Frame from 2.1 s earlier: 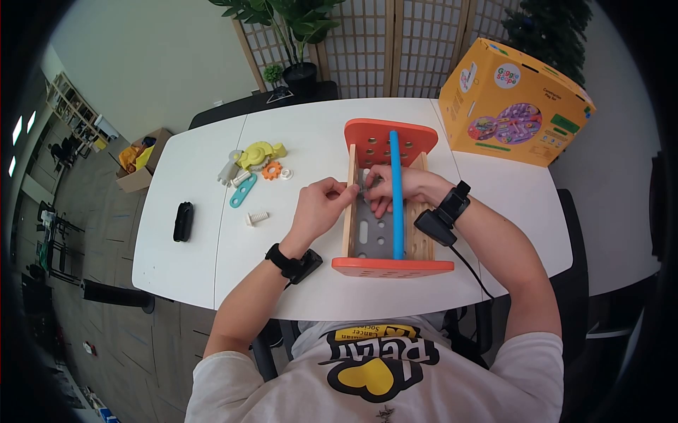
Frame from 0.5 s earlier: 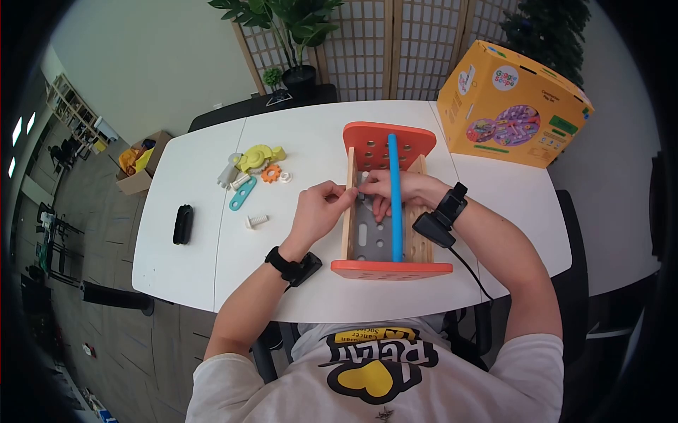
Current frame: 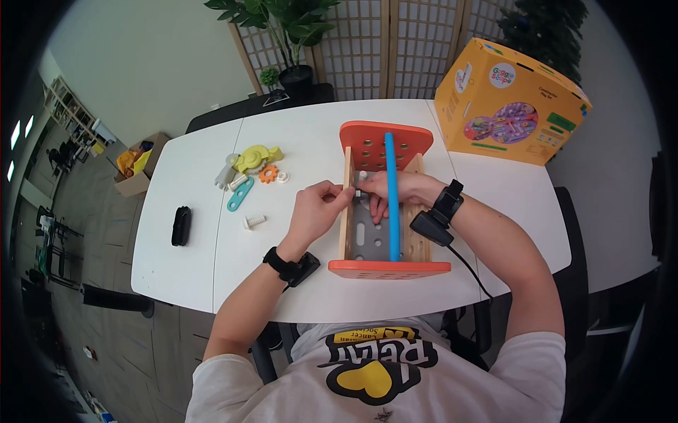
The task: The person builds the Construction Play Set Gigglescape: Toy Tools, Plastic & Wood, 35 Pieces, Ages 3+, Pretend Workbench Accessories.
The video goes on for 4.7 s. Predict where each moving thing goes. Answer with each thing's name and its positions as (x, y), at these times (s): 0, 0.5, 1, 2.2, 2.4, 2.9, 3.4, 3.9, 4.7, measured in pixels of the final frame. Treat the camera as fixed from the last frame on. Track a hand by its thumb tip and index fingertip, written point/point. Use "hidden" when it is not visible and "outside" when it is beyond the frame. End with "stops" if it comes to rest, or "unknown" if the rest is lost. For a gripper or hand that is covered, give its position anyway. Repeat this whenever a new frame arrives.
wooden toy toolbox with orange ends: (387, 208) (387, 208) (387, 208) (387, 208) (387, 208) (388, 206) (362, 199) (350, 195) (346, 158)
gray toy bolt: (349, 192) (348, 193) (348, 193) hidden hidden (344, 193) (351, 179) (354, 152) (359, 105)
gray toy nut: (358, 194) (357, 194) (357, 194) (356, 196) (356, 196) (355, 193) (353, 180) hidden hidden
left hand: (351, 190)/(342, 199) (351, 190)/(342, 200) (351, 190)/(342, 199) (351, 190)/(342, 198) (351, 189)/(343, 198) (353, 283)/(355, 258) (290, 229)/(290, 204) (271, 194)/(278, 208) (247, 146)/(272, 144)
right hand: (359, 184)/(364, 198) (358, 186)/(363, 201) (355, 186)/(361, 197) (356, 188)/(360, 202) (356, 187)/(362, 203) (413, 122)/(410, 116) (430, 149)/(431, 152) (422, 162)/(418, 171) (443, 108)/(407, 120)

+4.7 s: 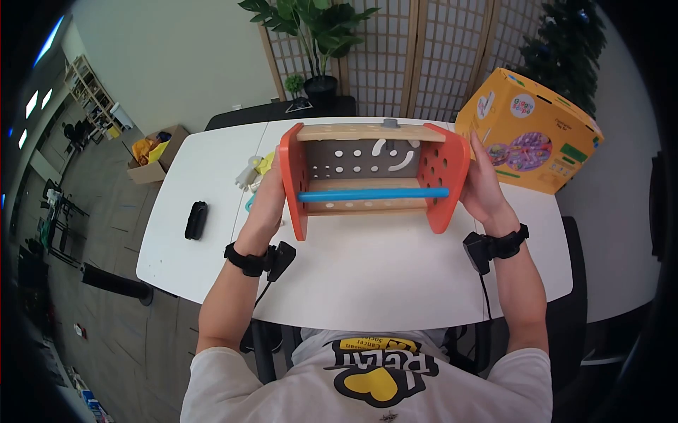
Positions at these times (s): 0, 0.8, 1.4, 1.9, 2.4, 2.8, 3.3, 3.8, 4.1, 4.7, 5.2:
gray toy bolt: (390, 124) (402, 180) (403, 198) stops
orange toy gear: (290, 179) (290, 179) (290, 179) (290, 179) (290, 179) (290, 179) (291, 176) (278, 181) (268, 185) (261, 180) (289, 203)
white toy bolt: (260, 184) (260, 184) (260, 184) hidden hidden hidden hidden (253, 198) (249, 184) (250, 189) (293, 191)
left hand: (281, 150)/(303, 151) (303, 171)/(311, 156) (310, 188)/(314, 167) (283, 193)/(284, 186) (256, 189)/(256, 187) (253, 193)/(252, 187) (247, 199)/(245, 190) (259, 200)/(255, 191) (248, 192)/(244, 184) (253, 197)/(246, 183) (298, 217)/(277, 197)
right hand: (468, 135)/(433, 142) (436, 202)/(447, 151) (435, 217)/(445, 160) (442, 204)/(448, 158) (399, 211)/(393, 188) (284, 238)/(280, 226) (283, 205)/(281, 185) (290, 210)/(286, 197) (273, 201)/(269, 184) (272, 185)/(267, 171) (301, 215)/(292, 201)

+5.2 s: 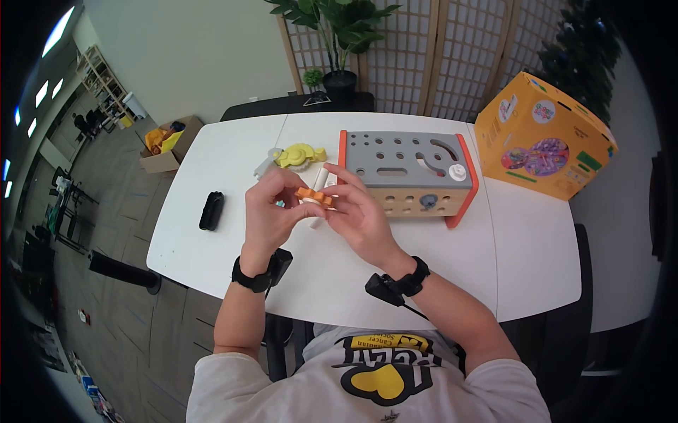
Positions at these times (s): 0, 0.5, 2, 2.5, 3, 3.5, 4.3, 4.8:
orange toy gear: (315, 197) (378, 223) (397, 205) (393, 200) stops
white toy bolt: (319, 185) (379, 212) (393, 208) stops
yellow and gray toy circular saw: (296, 157) (296, 157) (296, 157) (296, 157) (296, 157) (296, 157) (299, 131) (331, 126)
left hand: (325, 211)/(303, 190) (378, 237)/(368, 219) (394, 218)/(405, 174) (381, 198)/(384, 176) (318, 181)/(319, 179) (293, 185)/(285, 183) (273, 143)/(266, 134) (348, 125)/(343, 107)
right hand: (328, 209)/(320, 195) (384, 234)/(387, 219) (401, 220)/(399, 203) (424, 218)/(418, 208) (458, 172)/(456, 154) (457, 175)/(454, 156) stops

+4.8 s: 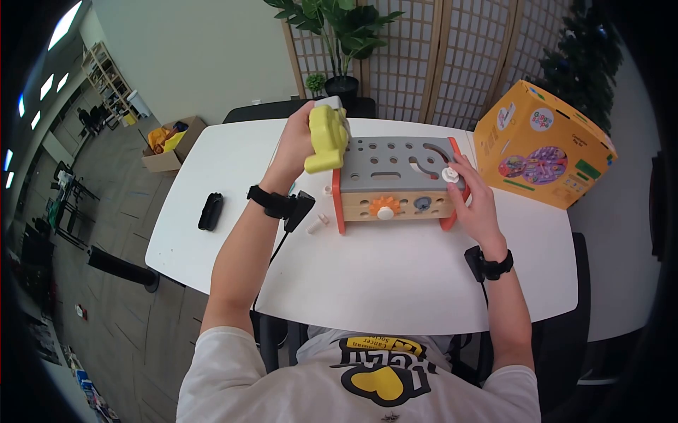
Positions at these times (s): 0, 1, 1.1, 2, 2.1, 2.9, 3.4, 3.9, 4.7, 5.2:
wooden toy toolbox with orange ends: (397, 181) (399, 188) (402, 188) (418, 183) (418, 183) (418, 183) (421, 182) (411, 187) (406, 194) (408, 198)
gray toy bolt: (422, 204) (427, 209) (429, 208) (455, 194) (456, 194) (456, 194) (456, 193) (441, 169) (426, 160) (426, 161)
orange toy gear: (385, 207) (390, 215) (393, 215) (428, 206) (429, 206) (428, 206) (428, 205) (400, 170) (389, 162) (391, 162)
white toy bolt: (385, 214) (391, 223) (394, 223) (433, 212) (434, 212) (432, 212) (431, 211) (404, 168) (390, 152) (391, 154)
white toy bolt: (318, 224) (318, 224) (318, 224) (330, 182) (333, 177) (357, 174) (358, 170) (358, 179) (356, 192) (359, 197)
yellow and gray toy circular saw: (327, 132) (352, 138) (356, 139) (404, 134) (404, 134) (403, 134) (399, 130) (360, 93) (357, 126) (363, 133)
left hand: (344, 131)/(340, 114) (349, 157)/(346, 143) (340, 159)/(335, 146) (331, 188)/(325, 177) (333, 186)/(325, 174) (354, 180)/(354, 169) (377, 227)/(359, 163) (340, 173)/(339, 155) (333, 165)/(350, 185) (337, 176)/(333, 184)
right hand: (452, 185)/(451, 165) (452, 182)/(455, 172) (456, 180)/(458, 173) (475, 162)/(471, 160) (475, 162)/(472, 160) (476, 169)/(474, 152) (481, 179)/(471, 172) (476, 179)/(466, 168) (468, 178)/(457, 169) (475, 179)/(469, 165)

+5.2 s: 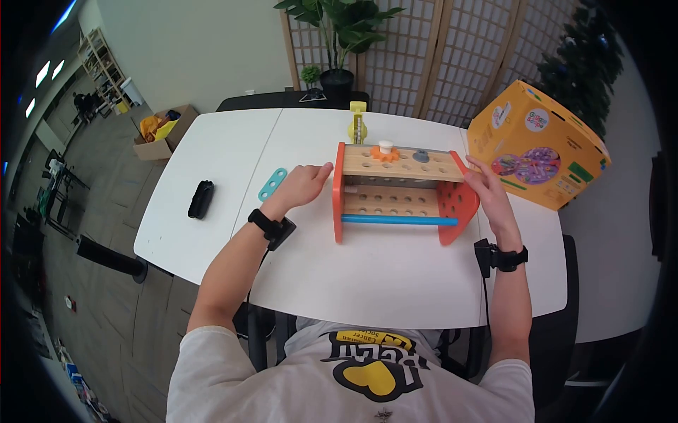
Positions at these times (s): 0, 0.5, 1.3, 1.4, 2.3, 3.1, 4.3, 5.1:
white toy nut: hidden (325, 172) (362, 179) (362, 181) (362, 193) stops
left hand: (330, 166)/(326, 175) (320, 178)/(327, 170) (361, 194)/(360, 181) (359, 190)/(359, 178) (333, 188)/(334, 185) stops
right hand: (469, 174)/(464, 160) (411, 195)/(405, 180) (372, 182)/(369, 166) (369, 189)/(367, 174) (366, 196)/(365, 188) (366, 192)/(363, 188) (365, 198)/(362, 190) (367, 198)/(366, 192)

